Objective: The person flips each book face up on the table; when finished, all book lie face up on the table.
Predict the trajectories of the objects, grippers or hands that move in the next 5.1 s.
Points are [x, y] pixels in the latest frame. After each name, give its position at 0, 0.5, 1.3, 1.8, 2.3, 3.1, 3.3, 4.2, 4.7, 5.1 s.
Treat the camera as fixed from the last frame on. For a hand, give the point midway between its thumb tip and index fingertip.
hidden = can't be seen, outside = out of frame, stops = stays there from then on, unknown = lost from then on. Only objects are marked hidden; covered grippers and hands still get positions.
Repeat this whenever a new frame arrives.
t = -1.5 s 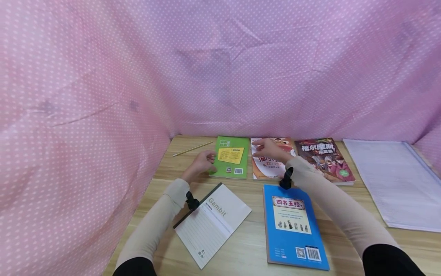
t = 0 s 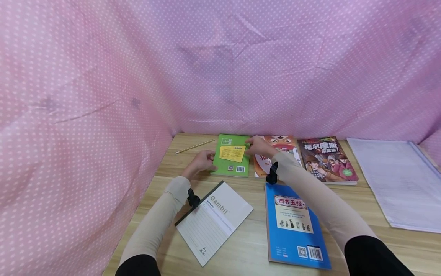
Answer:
right hand: [244, 148] [245, 150] [242, 151] [243, 149] [241, 148] [242, 145] [241, 144] [242, 142] [243, 139] [244, 137]

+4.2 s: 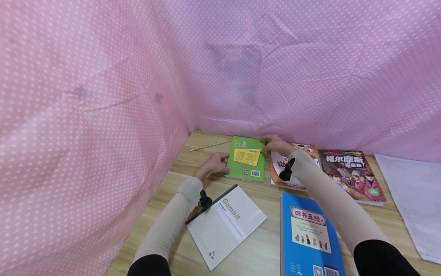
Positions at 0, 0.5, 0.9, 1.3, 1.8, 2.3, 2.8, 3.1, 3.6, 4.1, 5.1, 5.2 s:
green book: [246, 158] [247, 157] [247, 156] [246, 153] [246, 152] [251, 153] [253, 152] [255, 152] [253, 152] [249, 151] [240, 150] [239, 150]
left hand: [229, 164] [231, 164] [230, 164] [230, 164] [231, 164] [235, 164] [242, 164] [244, 166] [246, 161] [249, 146] [240, 141] [239, 141]
right hand: [260, 145] [261, 142] [263, 140] [263, 136] [263, 134] [267, 137] [267, 138] [265, 138] [260, 140] [253, 143] [240, 150] [240, 152]

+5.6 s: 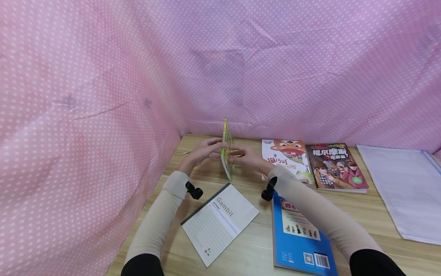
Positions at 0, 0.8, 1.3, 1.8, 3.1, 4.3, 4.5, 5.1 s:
green book: [227, 150] [223, 150] [222, 151] [220, 152] [231, 156] [238, 157] stops
left hand: [223, 142] [215, 142] [212, 143] [208, 144] [214, 157] [222, 161] stops
right hand: [227, 155] [227, 157] [228, 157] [229, 157] [243, 159] [250, 160] stops

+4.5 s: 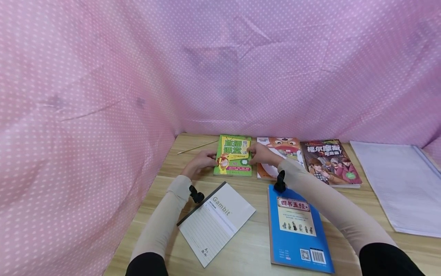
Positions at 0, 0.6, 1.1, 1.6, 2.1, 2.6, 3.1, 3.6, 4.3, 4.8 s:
left hand: [217, 160] [217, 160] [217, 160] [217, 159] [230, 158] [261, 177] [273, 190] [272, 197] stops
right hand: [246, 158] [246, 157] [247, 157] [246, 159] [252, 159] [273, 170] [300, 187] [313, 196] stops

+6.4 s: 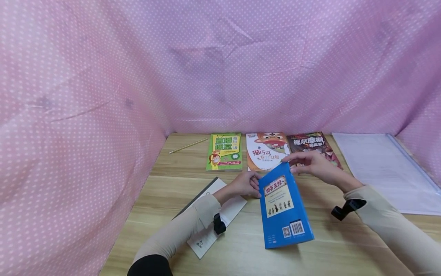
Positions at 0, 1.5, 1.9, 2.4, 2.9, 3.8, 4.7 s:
blue book: [284, 205] [272, 203] [268, 203] [261, 204] [246, 206] [246, 209] [248, 209]
left hand: [261, 189] [264, 182] [262, 177] [252, 174] [239, 175] [234, 185] [237, 182]
right hand: [286, 166] [267, 162] [261, 168] [254, 174] [248, 181] [256, 187] [262, 187]

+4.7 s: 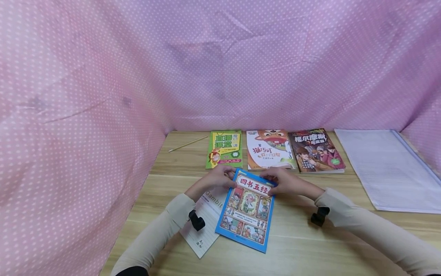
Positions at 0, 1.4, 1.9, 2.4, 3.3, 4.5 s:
blue book: [248, 209] [258, 208] [263, 209] [273, 210] [280, 209] [283, 207]
left hand: [237, 181] [249, 178] [254, 179] [260, 181] [261, 184] [258, 188]
right hand: [262, 186] [277, 192] [284, 191] [293, 189] [298, 186] [296, 182]

